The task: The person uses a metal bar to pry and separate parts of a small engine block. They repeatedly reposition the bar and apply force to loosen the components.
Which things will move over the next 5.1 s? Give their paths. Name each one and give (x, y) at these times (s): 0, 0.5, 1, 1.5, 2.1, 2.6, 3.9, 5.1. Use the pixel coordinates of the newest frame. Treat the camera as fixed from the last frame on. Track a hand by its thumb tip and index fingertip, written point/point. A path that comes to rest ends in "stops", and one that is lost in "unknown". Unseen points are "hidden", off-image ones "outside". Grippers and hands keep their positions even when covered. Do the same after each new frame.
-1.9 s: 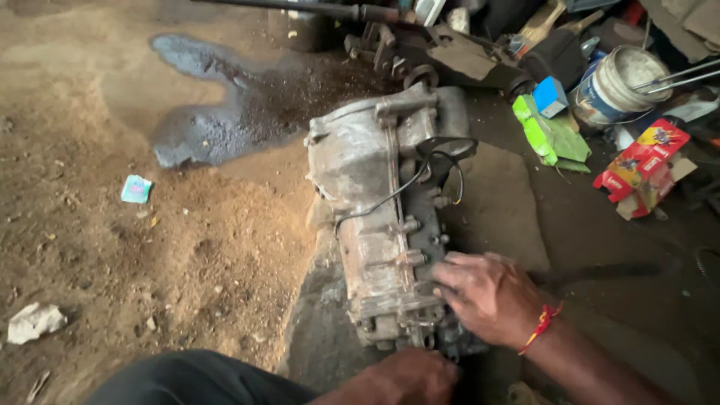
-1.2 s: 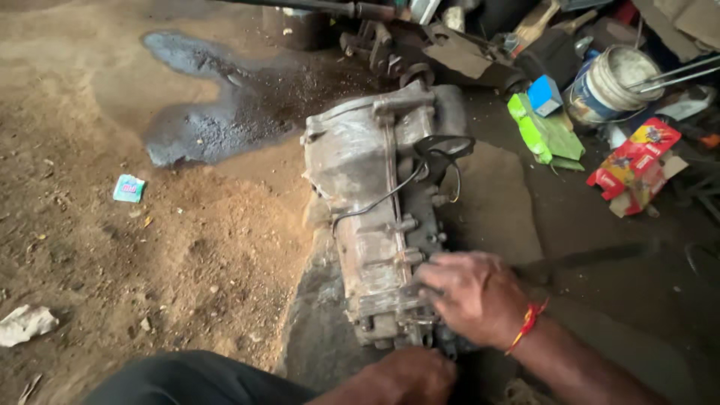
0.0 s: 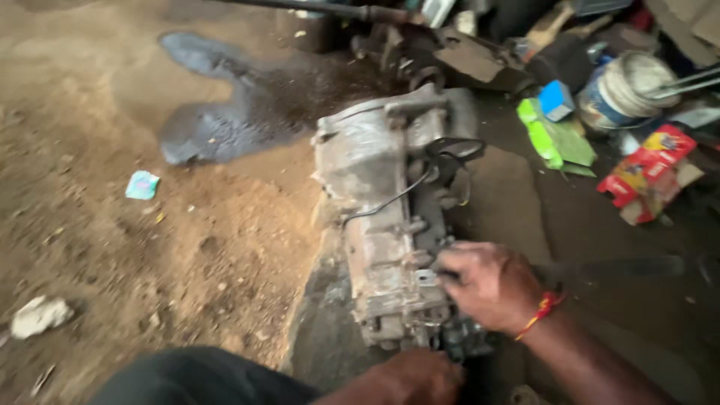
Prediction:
flat metal bar: (551, 272) (526, 277) (523, 272) (555, 294) (543, 282) (563, 308) (498, 301) (536, 332)
grey metal engine block: (396, 219) (382, 219) (374, 224) (385, 218) (397, 210) (405, 212) (381, 207) (407, 218)
left hand: outside/(443, 391) outside/(441, 390) outside/(436, 362) (357, 331)/(344, 286) (354, 300)/(353, 280) (374, 284)/(364, 285) (362, 285)/(346, 265) (389, 297)/(353, 234)
right hand: (436, 283)/(438, 268) (412, 289)/(416, 270) (414, 287)/(402, 264) (429, 294)/(425, 274) (415, 298)/(412, 283) (444, 283)/(440, 262) (391, 281)/(382, 261) (423, 284)/(421, 265)

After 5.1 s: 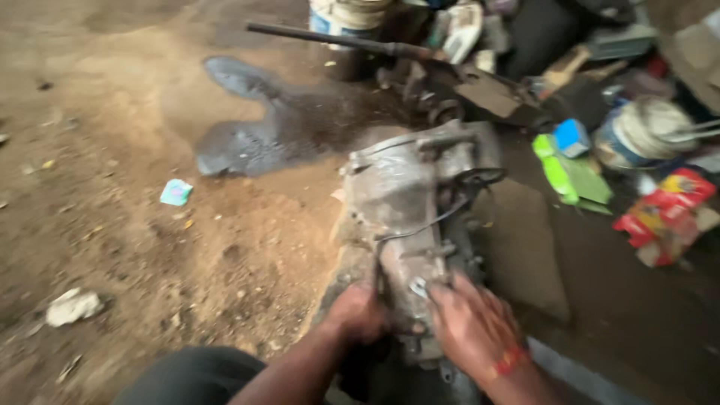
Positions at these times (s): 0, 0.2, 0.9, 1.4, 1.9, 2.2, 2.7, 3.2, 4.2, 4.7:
flat metal bar: (538, 353) (520, 336) (508, 329) (515, 301) (569, 334) (590, 319) (568, 339) (558, 363) (556, 347) (560, 329)
grey metal engine block: (419, 242) (409, 235) (411, 229) (394, 243) (406, 234) (397, 237) (401, 235) (404, 244) (410, 241) (416, 241)
thin black wire: (421, 230) (421, 230) (421, 230) (466, 195) (530, 207) (528, 206) (521, 219) (540, 229) stops
left hand: (399, 317)/(366, 255) (393, 313)/(367, 264) (392, 310)/(363, 238) (383, 312)/(345, 241) (378, 325)/(350, 246) (376, 323)/(349, 242) (384, 317)/(352, 239) (392, 320)/(352, 241) (393, 315)/(366, 245) (402, 320)/(368, 243)
right hand: (433, 303)/(431, 286) (427, 295)/(430, 283) (412, 285)/(408, 262) (409, 250)/(416, 215) (502, 274)/(511, 268) (521, 262)/(529, 255) (503, 272)/(506, 276) (525, 272)/(537, 267) (471, 292)/(469, 275) (472, 266)/(470, 249)

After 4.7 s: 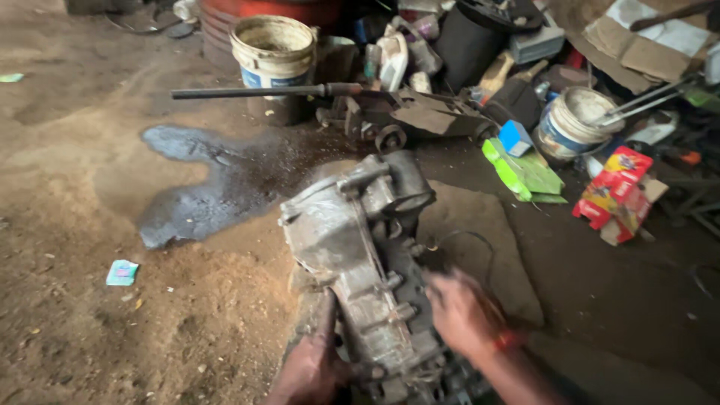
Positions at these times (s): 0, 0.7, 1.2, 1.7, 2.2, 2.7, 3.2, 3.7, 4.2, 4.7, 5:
flat metal bar: (526, 341) (516, 313) (499, 285) (485, 281) (463, 246) (463, 252) (437, 264) (424, 275) (433, 285) (407, 280) (422, 289)
left hand: (366, 364)/(323, 287) (371, 368)/(328, 295) (355, 365)/(318, 296) (356, 367)/(315, 296) (356, 355)/(320, 297) (353, 342)/(333, 308) (348, 333)/(325, 289) (365, 351)/(322, 292) (358, 334)/(342, 299) (353, 333)/(343, 306) (365, 351)/(327, 294)
right hand: (430, 291)/(426, 273) (423, 275)/(420, 263) (415, 265)/(408, 250) (401, 264)/(396, 251) (385, 249)/(363, 228) (371, 259)/(359, 246) (356, 266)/(338, 247) (347, 273)/(334, 256) (346, 270)/(341, 251) (331, 276)/(318, 259) (341, 273)/(332, 259)

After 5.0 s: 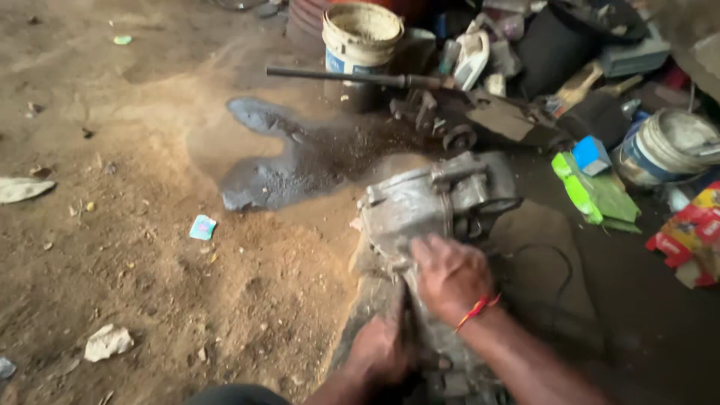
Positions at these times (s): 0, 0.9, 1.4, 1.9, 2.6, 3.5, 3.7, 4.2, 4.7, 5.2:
flat metal bar: (506, 295) (537, 352) (525, 376) (542, 372) (512, 314) (487, 310) (482, 303) (494, 315) (520, 310) (505, 277)
grey metal engine block: (436, 279) (426, 267) (430, 268) (440, 268) (433, 272) (429, 262) (429, 272) (437, 267) (433, 269) (430, 269)
left hand: (425, 339)/(396, 277) (410, 344)/(384, 272) (425, 348)/(388, 269) (430, 348)/(394, 272) (416, 331)/(401, 299) (416, 336)/(408, 323) (416, 335)/(407, 325) (409, 331)/(404, 319) (405, 327)/(389, 281) (409, 317)/(392, 270)
right hand: (423, 260)/(417, 245) (451, 297)/(461, 285) (451, 318)/(460, 303) (457, 330)/(460, 299) (413, 271)/(415, 263) (396, 264)/(401, 263) (401, 265)/(399, 257) (409, 270)/(409, 258) (436, 265)/(434, 257) (421, 257)/(418, 253)

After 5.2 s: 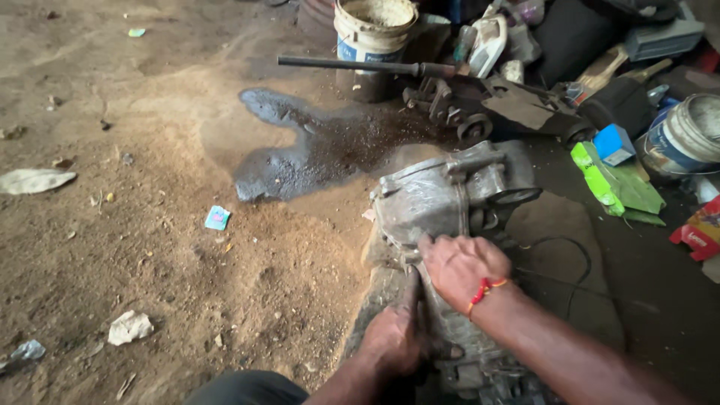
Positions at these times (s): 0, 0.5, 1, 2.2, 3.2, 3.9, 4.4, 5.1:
flat metal bar: (526, 277) (528, 264) (528, 271) (553, 300) (550, 284) (555, 310) (559, 317) (577, 323)
left hand: (427, 316)/(409, 269) (437, 343)/(412, 286) (428, 336)/(406, 278) (428, 337)/(403, 276) (436, 348)/(388, 273) (446, 350)/(391, 269) (429, 336)/(394, 263) (430, 336)/(398, 271)
right hand: (439, 256)/(436, 252) (432, 255)/(434, 257) (429, 261)/(429, 259) (452, 282)/(451, 272) (446, 274)/(452, 276) (450, 279)/(456, 264) (457, 271)/(462, 260) (465, 268)/(469, 265)

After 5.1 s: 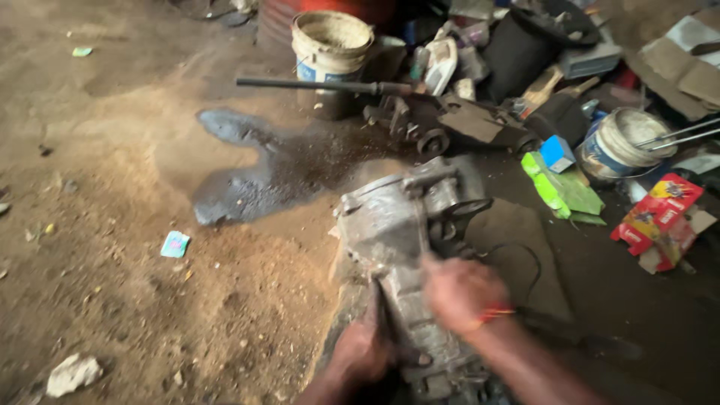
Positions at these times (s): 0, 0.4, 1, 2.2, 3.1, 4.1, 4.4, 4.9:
flat metal bar: (526, 316) (535, 304) (533, 304) (525, 349) (469, 349) (479, 351) (507, 324) (511, 312)
left hand: (397, 342)/(363, 280) (392, 339)/(367, 277) (390, 338)/(362, 281) (398, 347)/(363, 282) (393, 306)/(367, 295) (399, 305)/(376, 288) (401, 305)/(373, 284) (397, 307)/(370, 286)
right hand: (425, 273)/(429, 269) (435, 269)/(442, 264) (430, 276)/(433, 267) (427, 325)/(426, 310) (412, 282)/(412, 253) (409, 276)/(409, 266) (418, 247)/(419, 233) (415, 246)/(418, 236)

